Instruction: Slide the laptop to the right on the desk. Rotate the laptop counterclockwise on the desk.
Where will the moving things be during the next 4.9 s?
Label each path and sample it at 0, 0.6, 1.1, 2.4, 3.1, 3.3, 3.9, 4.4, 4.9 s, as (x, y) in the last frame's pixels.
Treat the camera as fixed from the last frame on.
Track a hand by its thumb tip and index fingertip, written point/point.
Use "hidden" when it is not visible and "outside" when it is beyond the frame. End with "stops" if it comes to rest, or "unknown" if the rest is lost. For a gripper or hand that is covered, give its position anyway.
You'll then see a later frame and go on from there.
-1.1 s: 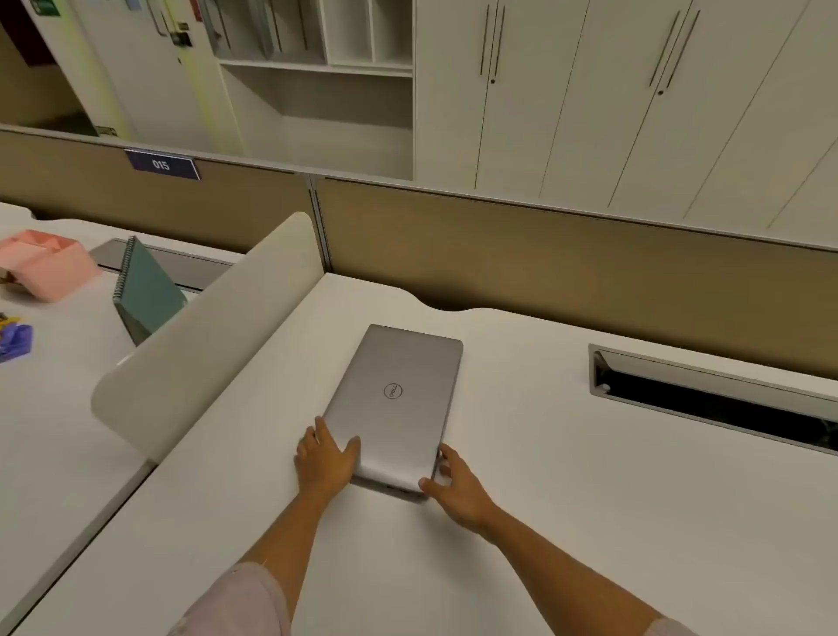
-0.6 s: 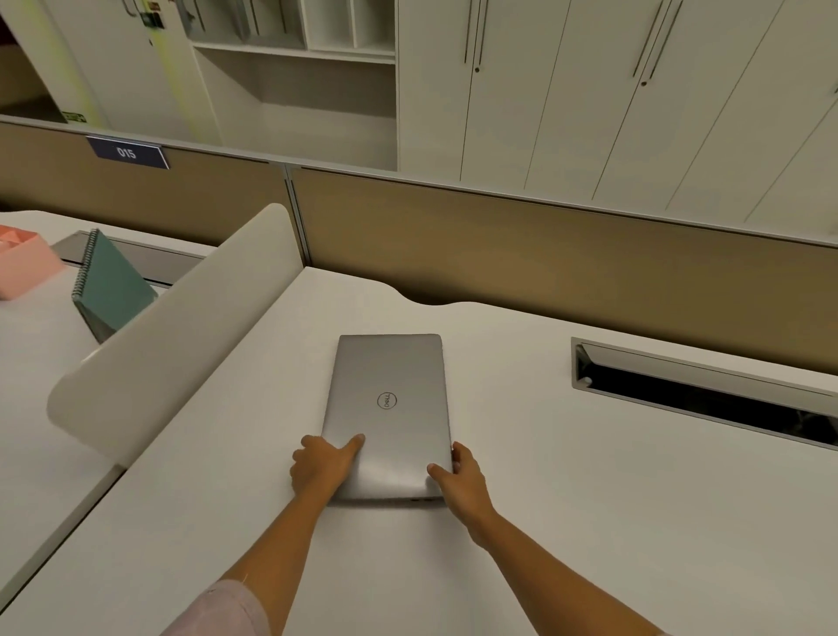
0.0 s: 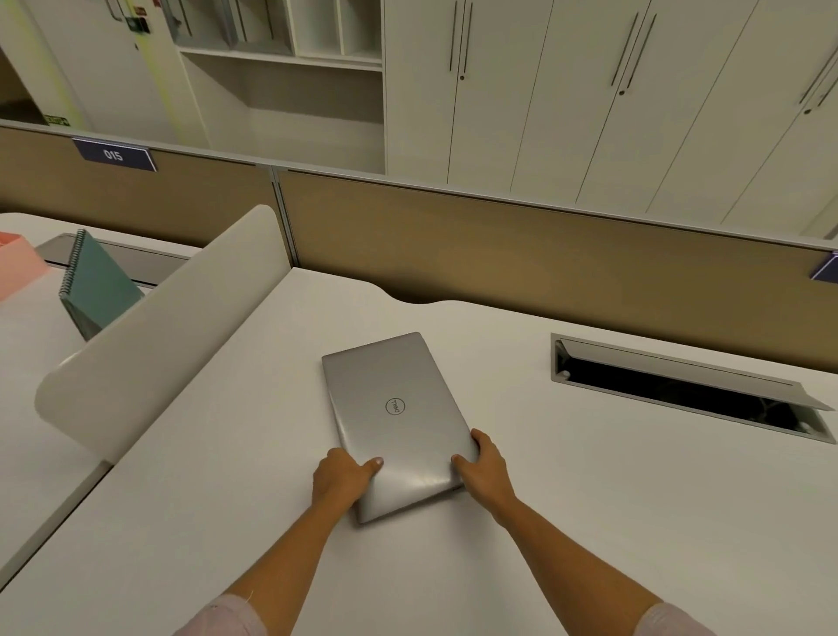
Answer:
silver Dell laptop: (397, 417) (397, 418) (399, 423) (576, 547) (599, 554) (597, 558) (594, 559) (597, 562) (601, 562)
left hand: (381, 459)/(348, 469) (376, 390)/(337, 365) (362, 368)/(332, 379) (499, 480)/(466, 482) (523, 494)/(505, 521) (520, 500)/(501, 531) (517, 501)/(491, 529) (514, 507)/(485, 532) (525, 501)/(490, 463)
right hand: (456, 456)/(470, 430) (433, 499)/(472, 433) (461, 501)/(476, 434) outside/(686, 587) outside/(712, 585) outside/(713, 591) outside/(709, 587) outside/(715, 583) outside

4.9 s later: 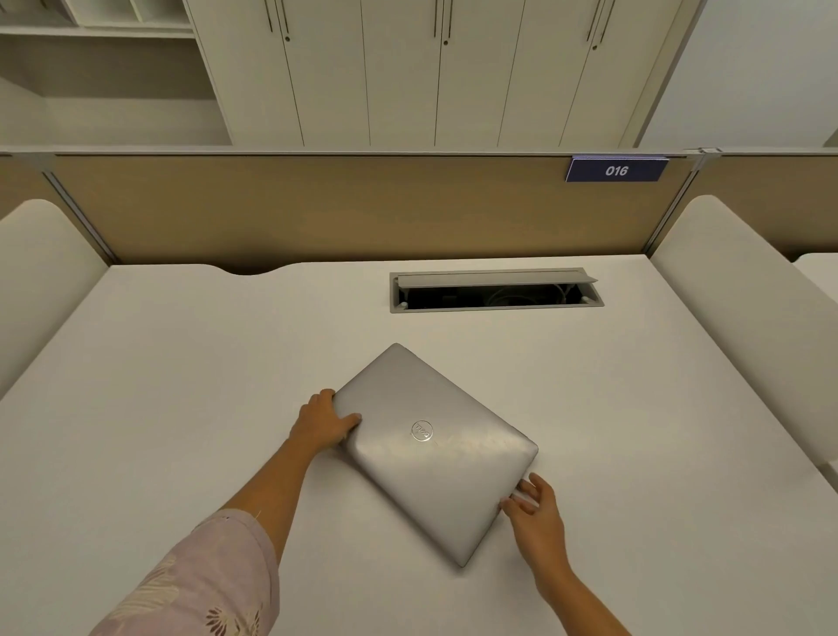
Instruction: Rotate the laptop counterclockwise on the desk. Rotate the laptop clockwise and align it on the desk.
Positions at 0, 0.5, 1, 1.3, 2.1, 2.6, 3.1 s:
silver Dell laptop: (424, 441) (421, 443) (429, 427) (429, 426) (433, 423) stops
left hand: (359, 415)/(331, 395) (346, 431)/(320, 418) (363, 444)/(329, 444) (369, 445)/(329, 449) (399, 481)/(386, 440) stops
right hand: (504, 504)/(526, 477) (522, 482)/(514, 468) (513, 411)/(519, 416) (502, 402)/(511, 406) (472, 482)/(465, 443) (473, 479)/(465, 440) (468, 486)/(468, 445)

